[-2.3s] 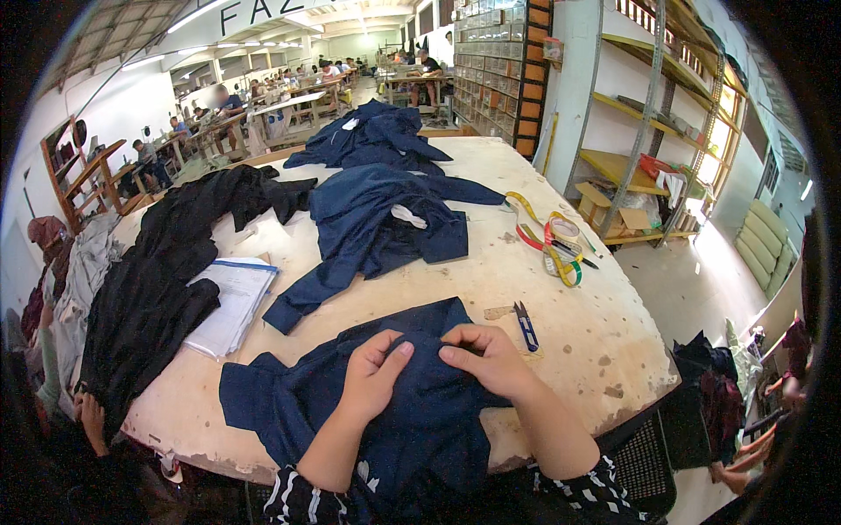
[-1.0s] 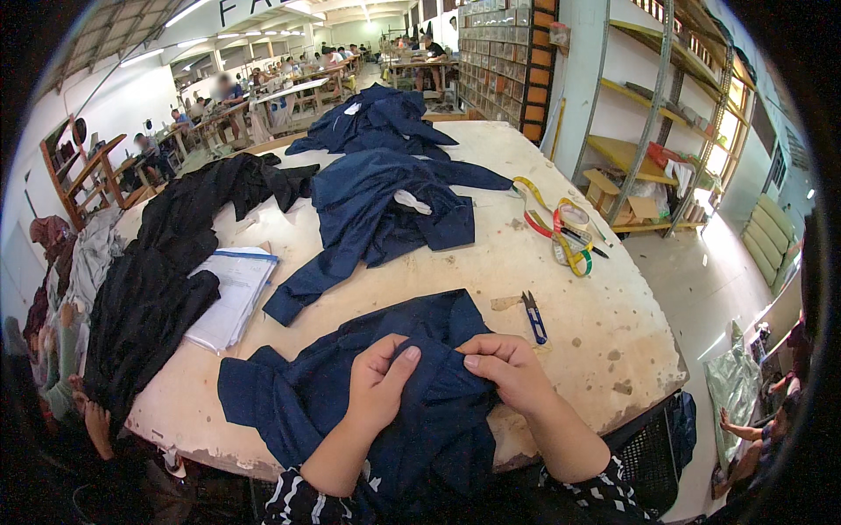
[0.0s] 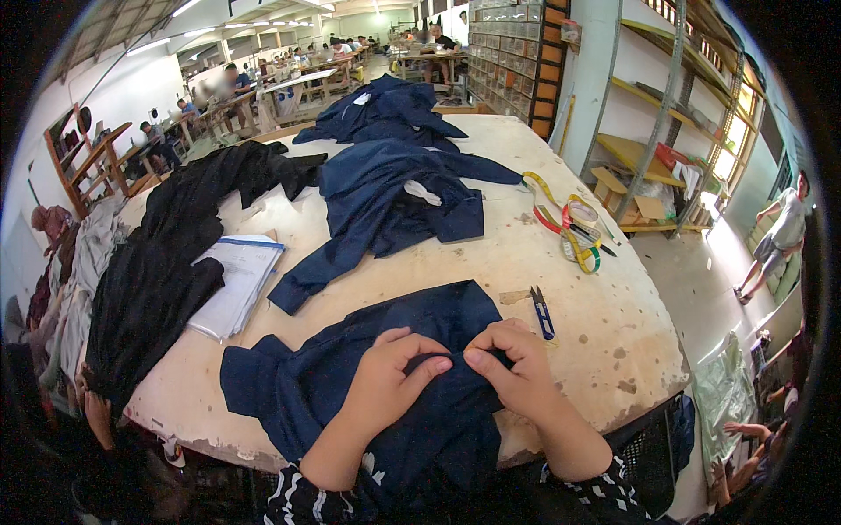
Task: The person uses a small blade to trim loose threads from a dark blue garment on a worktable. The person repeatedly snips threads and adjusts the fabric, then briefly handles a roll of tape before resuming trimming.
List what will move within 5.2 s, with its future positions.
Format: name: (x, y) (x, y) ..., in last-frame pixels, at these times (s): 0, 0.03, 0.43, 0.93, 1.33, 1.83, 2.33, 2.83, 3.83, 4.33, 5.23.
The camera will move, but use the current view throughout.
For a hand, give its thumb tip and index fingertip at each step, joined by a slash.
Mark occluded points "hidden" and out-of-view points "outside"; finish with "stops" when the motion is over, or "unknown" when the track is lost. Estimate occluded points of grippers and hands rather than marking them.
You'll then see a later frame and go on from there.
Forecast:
blue-handled thread snips: (541, 312) (541, 312) (541, 312) (543, 302) (495, 310) (464, 367) (464, 367) (462, 363) (464, 365) (463, 365) (492, 358)
left hand: (446, 365)/(440, 358) (447, 365)/(442, 359) (430, 340)/(443, 341) (419, 347)/(439, 355) (414, 345)/(431, 359) (420, 352)/(434, 367) (424, 352)/(436, 365) (424, 345)/(439, 360) (427, 341)/(440, 358) (429, 345)/(442, 360) (440, 349)/(440, 348)
right hand: (463, 357)/(469, 358) (465, 355)/(470, 356) (454, 346)/(456, 337) (543, 311)/(550, 293) (484, 325)/(485, 312) (447, 381)/(460, 373) (447, 380)/(462, 372) (438, 372)/(454, 374) (448, 373)/(465, 368) (448, 375)/(466, 368) (454, 362)/(462, 348)

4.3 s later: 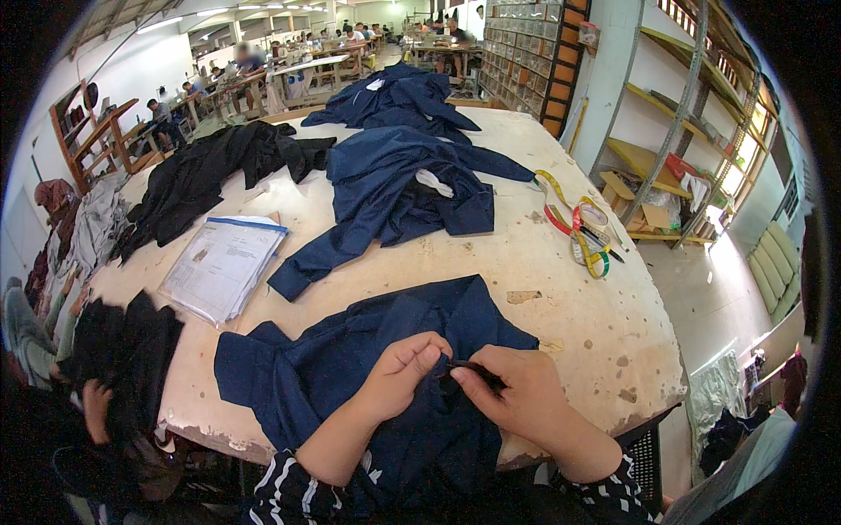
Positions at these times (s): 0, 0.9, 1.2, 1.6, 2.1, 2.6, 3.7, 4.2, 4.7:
blue-handled thread snips: (476, 371) (508, 366) (498, 327) (501, 330) (484, 362) stops
left hand: (437, 346)/(449, 363) (448, 352)/(447, 350) (451, 351)/(450, 350) (436, 345)/(438, 342) (438, 353)/(446, 360) stops
right hand: (456, 379)/(475, 373) (463, 366)/(472, 352) (496, 317)/(501, 302) (492, 337)/(494, 311) (461, 375)/(480, 359) (460, 375)/(479, 363) (454, 378)/(473, 364) (455, 379)/(474, 365) (448, 377)/(462, 368)

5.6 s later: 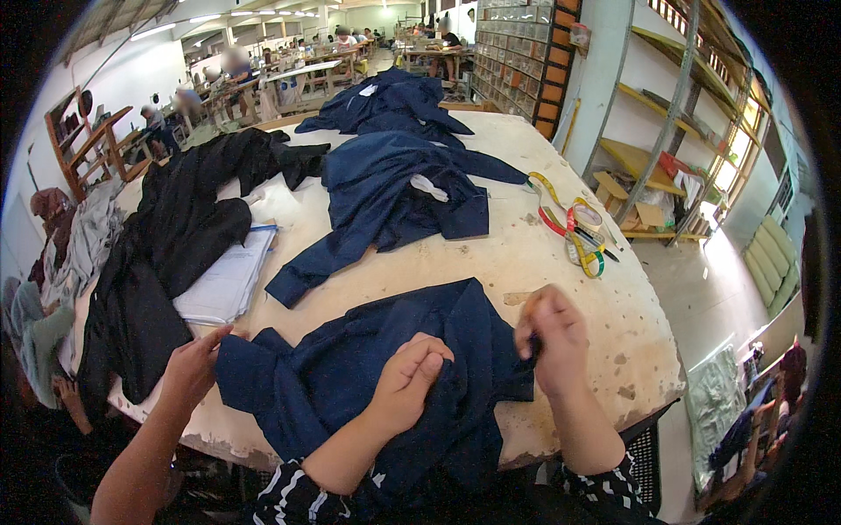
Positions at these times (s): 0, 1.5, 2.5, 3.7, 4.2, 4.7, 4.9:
dark blue shirt: (390, 387) (407, 382) (406, 381) (412, 381) (407, 381) (401, 384) (398, 382)
blue-handled thread snips: (535, 344) (488, 352) (482, 356) (493, 356) (495, 353) (465, 355) (508, 346)
left hand: (441, 357)/(449, 364) (437, 356)/(430, 350) (436, 359)/(430, 354) (441, 363)/(446, 361) (448, 370)/(443, 362) (451, 380)/(441, 374) (442, 366)/(432, 361)
right hand: (538, 303)/(529, 317) (478, 363)/(486, 334) (470, 369)/(474, 345) (464, 366)/(462, 361) (466, 358)/(469, 359) (438, 362)/(434, 352) (489, 334)/(478, 340)

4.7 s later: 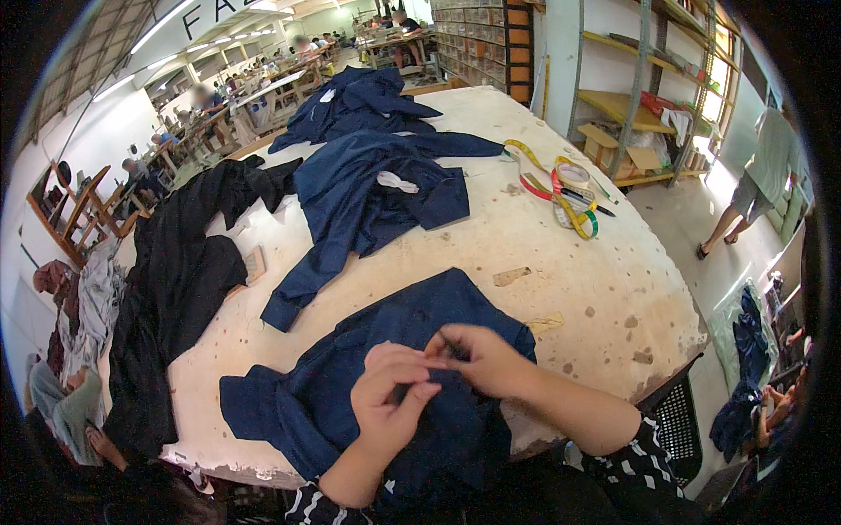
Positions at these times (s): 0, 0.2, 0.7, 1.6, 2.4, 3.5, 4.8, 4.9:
blue-handled thread snips: (456, 350) (492, 338) (465, 379) (465, 378) (463, 378) (463, 380) (477, 372) (471, 376)
right hand: (429, 362)/(425, 352) (469, 329)/(461, 336) (444, 390)/(464, 396) (442, 389)/(467, 393) (441, 391)/(461, 400) (440, 393)/(461, 396) (447, 376)/(471, 383) (447, 385)/(473, 389)

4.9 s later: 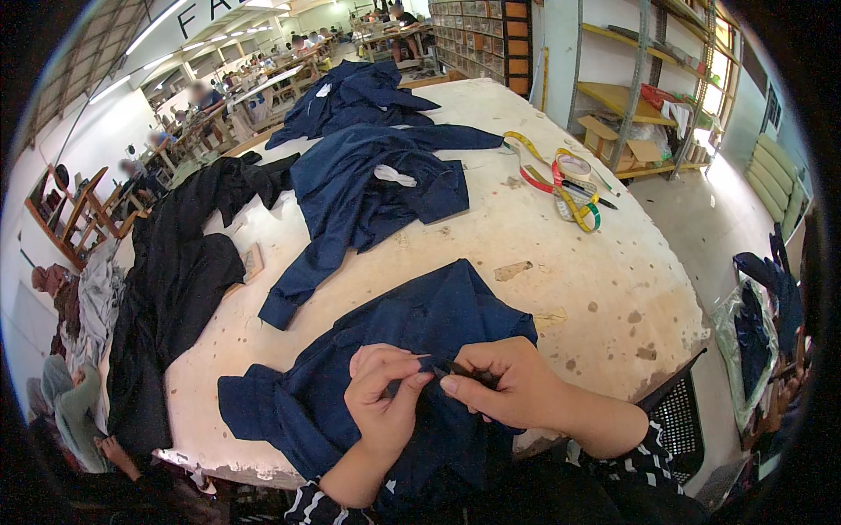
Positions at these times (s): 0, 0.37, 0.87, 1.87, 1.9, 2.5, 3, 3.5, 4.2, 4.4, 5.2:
blue-handled thread snips: (470, 375) (468, 376) (464, 375) (488, 328) (493, 330) (481, 349) (470, 367) (466, 362) (466, 361) (485, 327) (491, 363)
left hand: (431, 372)/(419, 370) (428, 371)/(418, 368) (428, 370)/(416, 368) (440, 372)/(435, 369) (439, 371)/(434, 368) (438, 368)/(431, 364) (420, 363)/(409, 359) (427, 367)/(418, 362) (428, 368)/(419, 362) (439, 374)/(433, 365) (434, 390)/(430, 393)
right hand: (446, 385)/(473, 388) (445, 387)/(470, 391) (437, 385)/(461, 391) (461, 347)/(471, 342) (461, 348)/(472, 342) (509, 270)/(512, 264) (456, 382)/(472, 360) (454, 379)/(467, 359) (454, 376)/(464, 355) (465, 343)/(462, 300) (469, 368)/(468, 364)

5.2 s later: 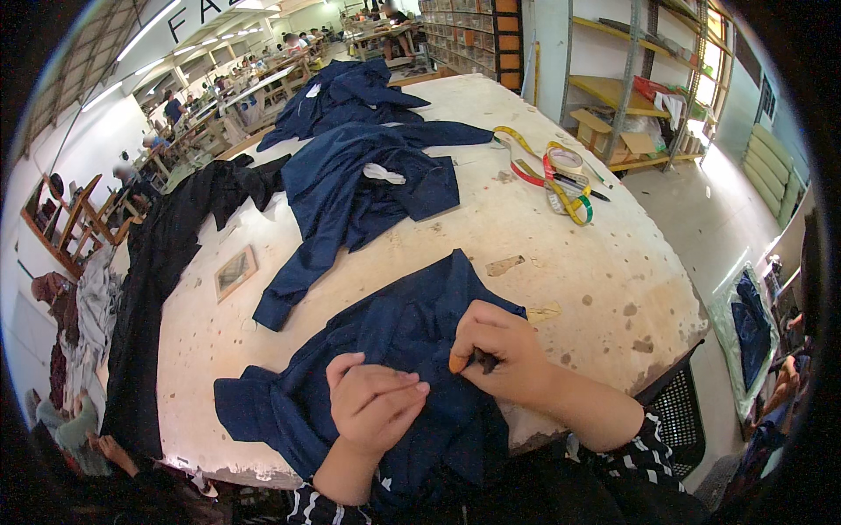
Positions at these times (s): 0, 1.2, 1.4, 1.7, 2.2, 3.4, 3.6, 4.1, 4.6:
blue-handled thread snips: (482, 360) (492, 321) (472, 329) (468, 334) (467, 339) (455, 361) (453, 360) (493, 347) (465, 351)
left hand: (425, 388)/(421, 391) (416, 363)/(415, 364) (430, 371)/(420, 370) (425, 369)/(419, 370) (422, 368)/(423, 369) (418, 366)/(412, 366) (416, 366)/(410, 366) (419, 366)/(415, 366) (428, 366)/(431, 363)
right hand: (460, 365)/(458, 361) (435, 343)/(429, 321) (432, 354)/(432, 340) (430, 348)/(429, 333) (448, 350)/(447, 353) (441, 378)/(451, 355) (438, 376)/(448, 356) (445, 364)/(446, 327) (446, 364)/(428, 319)

